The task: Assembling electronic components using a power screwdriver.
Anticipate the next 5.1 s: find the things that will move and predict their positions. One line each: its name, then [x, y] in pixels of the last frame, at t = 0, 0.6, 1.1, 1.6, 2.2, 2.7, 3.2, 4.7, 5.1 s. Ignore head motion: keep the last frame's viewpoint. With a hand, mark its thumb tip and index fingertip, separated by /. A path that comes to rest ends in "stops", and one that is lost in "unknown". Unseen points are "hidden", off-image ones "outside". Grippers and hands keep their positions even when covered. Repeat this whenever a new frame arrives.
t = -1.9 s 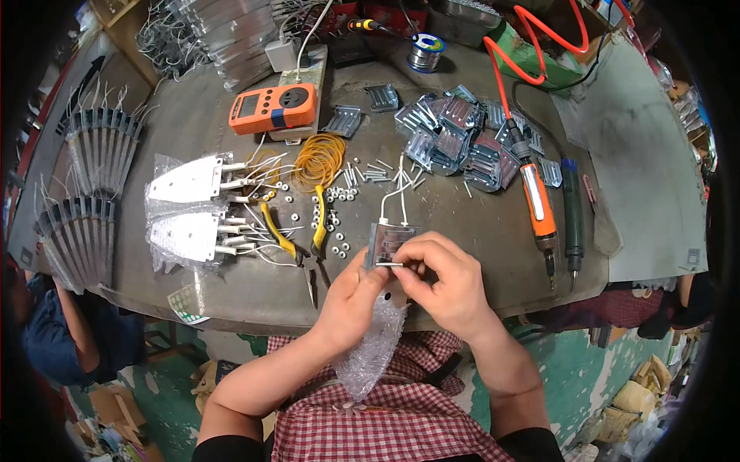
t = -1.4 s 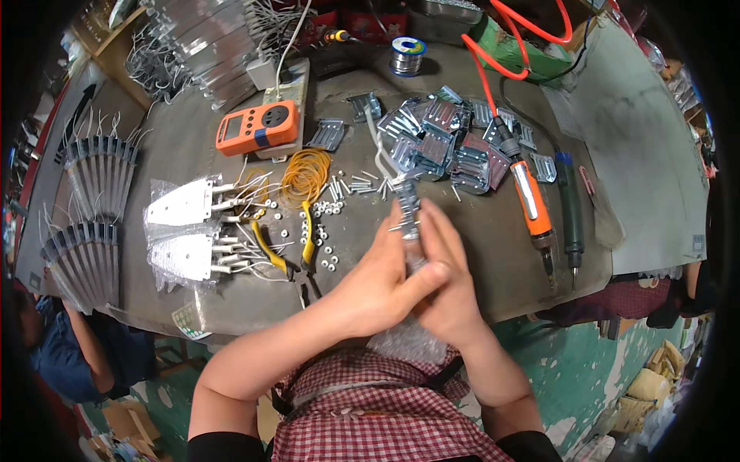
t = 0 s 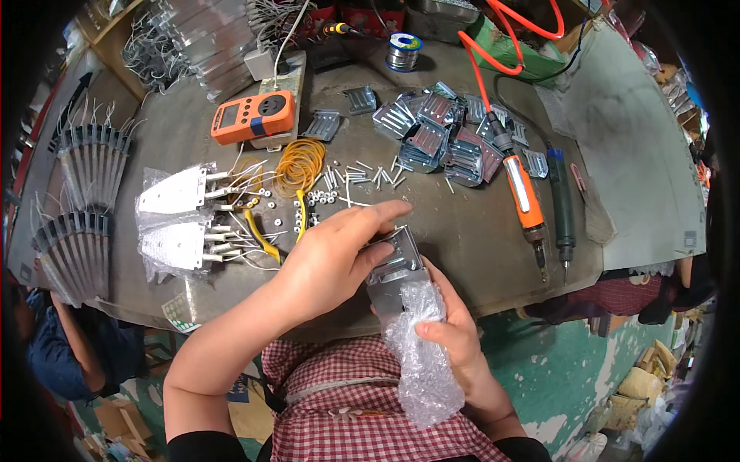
bubble-wrapped heating element: [413, 318] [397, 323] [401, 323] [398, 318] stops
orange power screwdriver: [521, 194] [521, 194] [543, 239] [525, 266] [527, 268] [525, 270] hidden [517, 271] [516, 267]
ribbed metal bracket: [393, 256] [394, 270] [401, 273] [397, 272] stops
left hand: [383, 249]/[402, 203] [389, 287]/[384, 290] [393, 291]/[389, 288] [388, 295]/[383, 292] [387, 294]/[380, 293] [377, 278]/[372, 273] [329, 238]/[337, 225] [376, 300]/[375, 293] [388, 304]/[376, 290]
right hand: [423, 325]/[414, 260] [467, 280]/[482, 237] [531, 253]/[529, 220] [537, 277]/[525, 246] [533, 281]/[526, 253] [533, 282]/[526, 253] unknown

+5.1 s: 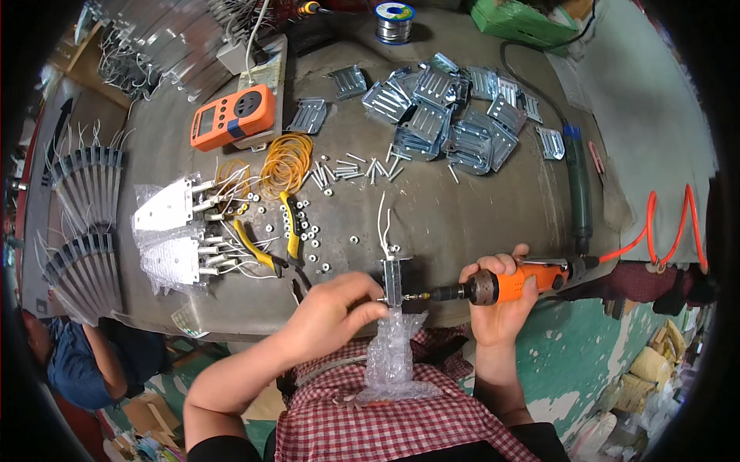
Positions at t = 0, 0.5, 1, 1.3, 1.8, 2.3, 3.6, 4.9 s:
bubble-wrapped heating element: [393, 326] [393, 329] [380, 328] [379, 329] [439, 301] [451, 257] [444, 250] [444, 250]
orange power screwdriver: [523, 281] [518, 281] [515, 282] [517, 284] [561, 293] [548, 304] [554, 312] [567, 212]
ribbed metal bracket: [398, 282] [399, 284] hidden hidden hidden [435, 318] [430, 317] hidden
ribbed metal bracket: [388, 282] [388, 284] [374, 282] [373, 281] [414, 314] [444, 319] stops
left hand: [386, 310]/[373, 295] [400, 326]/[377, 299] [384, 334]/[356, 308] [383, 332]/[356, 310] [402, 343]/[383, 327] [420, 306]/[427, 288] [423, 307]/[422, 294] [427, 283]/[396, 232]
right hand: [536, 282]/[525, 246] [530, 284]/[521, 253] [522, 284]/[513, 251] [522, 286]/[515, 254] [587, 300]/[580, 256] [562, 307]/[561, 277] [558, 317]/[553, 284] [571, 202]/[552, 188]

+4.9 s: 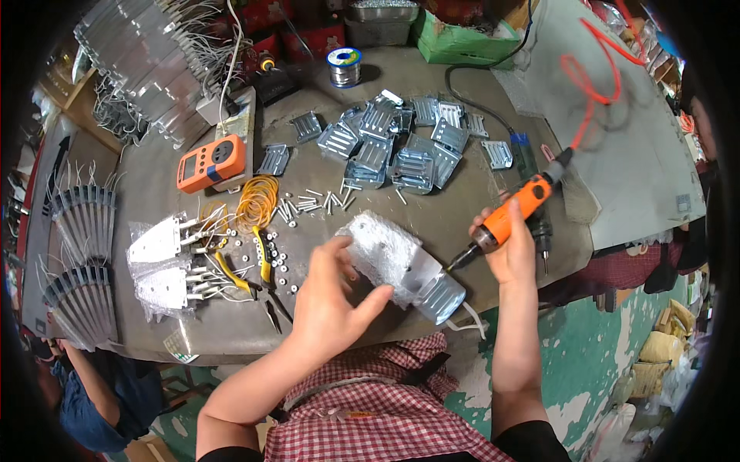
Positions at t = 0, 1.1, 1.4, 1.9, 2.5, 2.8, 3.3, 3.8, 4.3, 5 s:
bubble-wrapped heating element: [395, 261] [327, 230] [321, 219] [346, 228] [409, 254] [412, 224] [292, 225] [310, 205] [323, 328] [238, 336]
orange power screwdriver: [516, 211] [487, 191] stops
ribbed metal bracket: [439, 298] [356, 302] [360, 297] hidden hidden hidden hidden hidden hidden hidden
yellow rubber band: hidden hidden hidden hidden hidden [244, 207] [168, 197] [345, 316] hidden hidden
left hand: [383, 294]/[350, 252] [321, 277]/[273, 228] [322, 270]/[314, 245] [319, 234]/[326, 189] [266, 214]/[257, 213] [254, 199]/[251, 203] [224, 259]/[212, 187] [322, 369]/[358, 351] [225, 320]/[324, 301] [259, 355]/[234, 293]
right hand: [518, 201]/[501, 193] [366, 310]/[383, 256] [355, 307]/[364, 254] [389, 304]/[400, 237] [451, 283]/[453, 254] [445, 255]/[444, 226] [347, 242]/[345, 212] [391, 245]/[388, 208] [410, 324]/[388, 298] [277, 311]/[264, 285]

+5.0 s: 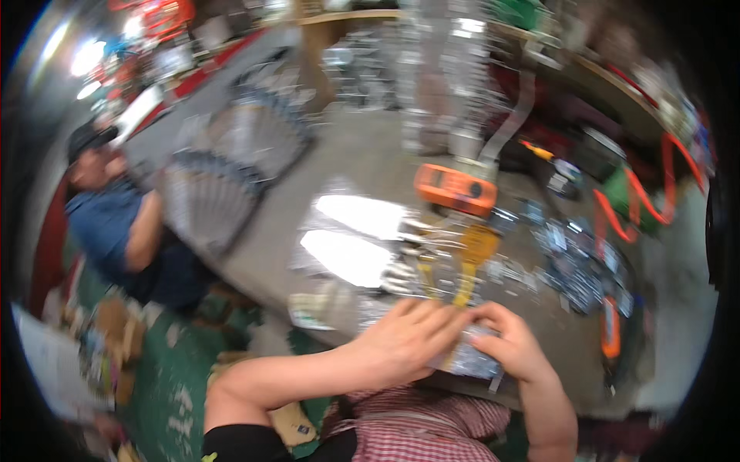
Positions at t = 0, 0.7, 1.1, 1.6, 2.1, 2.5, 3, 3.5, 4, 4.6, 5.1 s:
bubble-wrapped heating element: [437, 344] [244, 221] [256, 219] [260, 223] stops
bubble-wrapped heating element: [347, 256] [347, 256] [347, 256] [345, 263] [404, 335] [417, 342] [402, 342] [458, 392] [468, 394] [460, 364] [477, 372]
ribbed metal bracket: hidden hidden [587, 287] [515, 326] [524, 312] [524, 312] [524, 312] [507, 351] [491, 363] [474, 319] [493, 344]
yellow rubber band: hidden [242, 213] [252, 210] [265, 207] stops
left hand: [425, 366]/[467, 311] [253, 228]/[229, 213] [279, 215]/[274, 199] [357, 295]/[374, 243] [429, 372]/[398, 305] [380, 337]/[396, 317] [412, 349]/[426, 306] [475, 370]/[481, 363] [484, 365]/[491, 370] [461, 323]/[479, 341] [481, 360]/[488, 354]
right hand: [472, 340]/[466, 315] [588, 265]/[593, 259] [600, 284]/[593, 275] [512, 320]/[506, 313] [397, 371]/[412, 321] [416, 358]/[417, 322] [408, 353]/[408, 324] [525, 343]/[532, 339] [512, 356]/[520, 351] [504, 337]/[505, 329] [498, 353]/[505, 340]

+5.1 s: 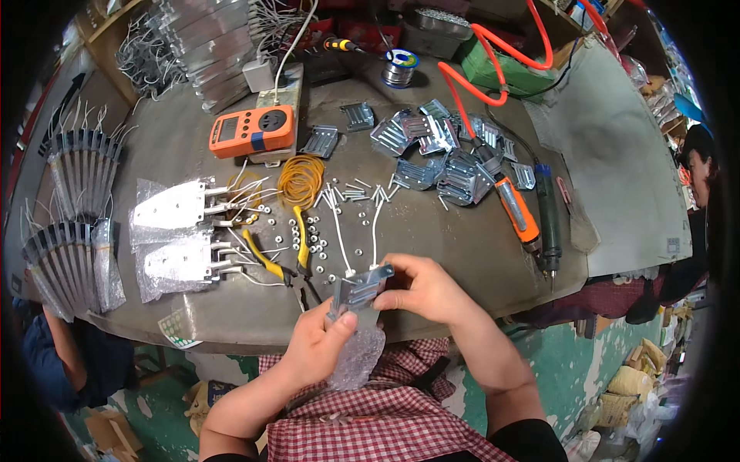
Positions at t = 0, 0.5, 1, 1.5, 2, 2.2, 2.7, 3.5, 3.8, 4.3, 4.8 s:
bubble-wrapped heating element: [356, 329] [355, 314] [365, 322] [432, 245] [445, 282] [453, 294] [422, 327] [403, 344] [395, 344] stops
orange power screwdriver: [516, 210] [516, 210] [516, 210] [516, 210] [516, 210] [516, 210] [516, 210] [516, 210] [511, 207] [506, 284] [512, 293]
ribbed metal bracket: [362, 289] [350, 259] [362, 263] [435, 177] [449, 220] [458, 234] [444, 255] [419, 290] [407, 290] stops
ribbed metal bracket: [320, 142] [320, 142] [320, 142] [320, 142] [334, 131] [348, 149] [405, 274] [404, 290] [395, 291] stops
long silver screw: [443, 203] [407, 240] [356, 289] hidden hidden hidden hidden hidden hidden hidden hidden
left hand: [352, 315]/[365, 299] [341, 279]/[354, 264] [365, 301]/[365, 269] [384, 200]/[374, 173] [317, 141]/[320, 133] [335, 162]/[335, 149] [388, 273]/[398, 250] [397, 305]/[388, 303] [388, 307]/[380, 304] [388, 309]/[382, 308] [380, 310]/[376, 311]
right hand: [374, 296]/[379, 276] [446, 207]/[442, 194] [365, 293]/[367, 276] [434, 253]/[446, 199] [466, 283]/[450, 236] [471, 295]/[456, 248] [436, 330]/[414, 277] [389, 362]/[416, 298] [520, 232]/[531, 202] [512, 288]/[500, 254] [527, 295]/[515, 269]

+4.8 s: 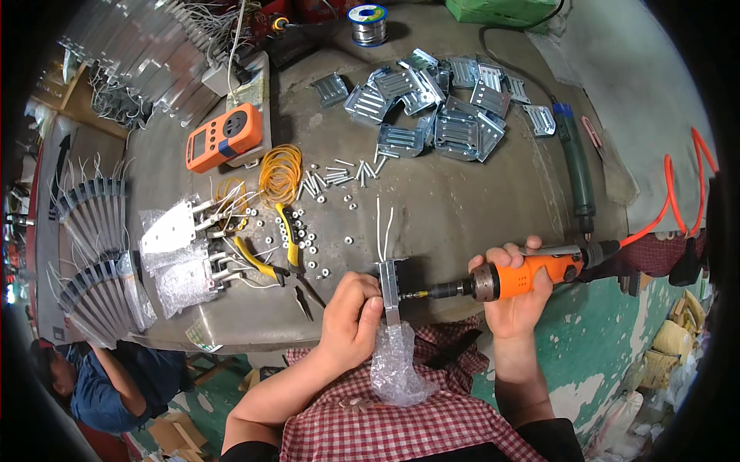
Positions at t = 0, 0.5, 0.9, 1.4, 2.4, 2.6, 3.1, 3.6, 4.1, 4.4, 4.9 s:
orange power screwdriver: [531, 275] [529, 274] [521, 278] [524, 274] [522, 272] [521, 271] [518, 270] [519, 269] [524, 270] [515, 273] [516, 275]
ribbed metal bracket: [393, 282] [388, 283] [379, 287] [379, 287] [379, 287] [379, 287] [383, 286] [385, 285] hidden hidden hidden
ribbed metal bracket: [384, 283] [379, 283] [366, 290] [366, 290] [366, 290] [366, 290] [372, 288] [375, 286] [365, 291] stops
small silver nut: hidden hidden [359, 192] [376, 300] [381, 303] [385, 302] hidden hidden hidden hidden hidden
left hand: [380, 300]/[376, 300] [373, 292]/[369, 292] [344, 207]/[349, 198] [369, 306]/[371, 297] [377, 311]/[374, 300] [381, 310]/[378, 299] [403, 325]/[373, 307] [405, 325]/[375, 306] [387, 330]/[359, 311] [387, 331]/[362, 306] [388, 333]/[364, 307]
right hand: [549, 275]/[536, 241] [547, 280]/[536, 242] [539, 278]/[527, 241] [544, 275]/[530, 239] [534, 275]/[517, 236] [534, 268]/[518, 235] [535, 267]/[520, 237] [532, 268]/[520, 240] [532, 268]/[521, 234] [522, 272]/[512, 237] [524, 275]/[518, 238]

